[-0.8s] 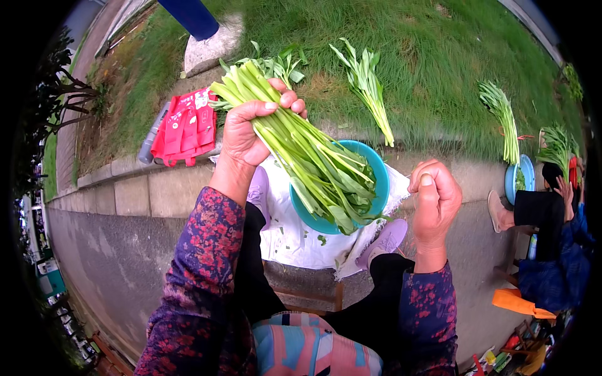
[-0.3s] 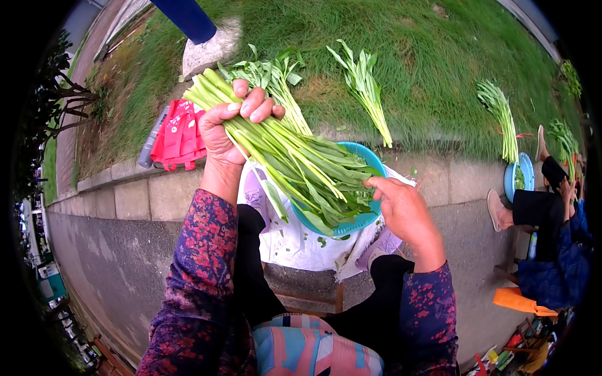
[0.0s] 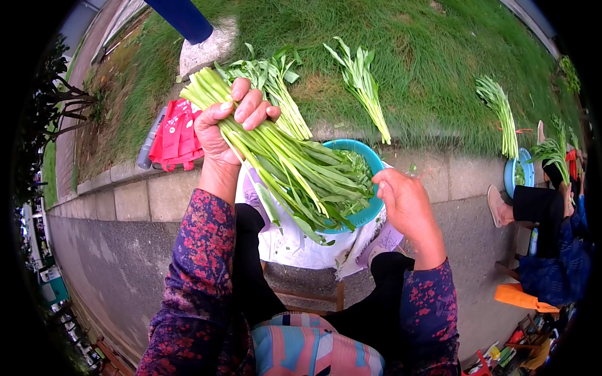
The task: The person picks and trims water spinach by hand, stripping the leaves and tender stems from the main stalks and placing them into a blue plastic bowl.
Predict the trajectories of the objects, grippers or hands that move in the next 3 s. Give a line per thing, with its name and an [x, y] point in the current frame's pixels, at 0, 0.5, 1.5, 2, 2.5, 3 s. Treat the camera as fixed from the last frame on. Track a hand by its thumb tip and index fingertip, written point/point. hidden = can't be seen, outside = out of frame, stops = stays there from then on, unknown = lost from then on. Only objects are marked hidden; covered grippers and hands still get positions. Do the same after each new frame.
bunch of water spinach stalks: [273, 150] [283, 157] [299, 144] [304, 144] [305, 147] [350, 176]
left hand: [221, 107]/[231, 98] [257, 109]/[269, 88] [297, 106]/[297, 87] [305, 104]/[302, 91] [308, 110]/[301, 96] [352, 128]/[337, 116]
right hand: [384, 186]/[379, 179] [341, 186]/[343, 176] [361, 173]/[363, 170] [345, 185]/[347, 185] [344, 184]/[375, 136] [341, 175]/[342, 159]

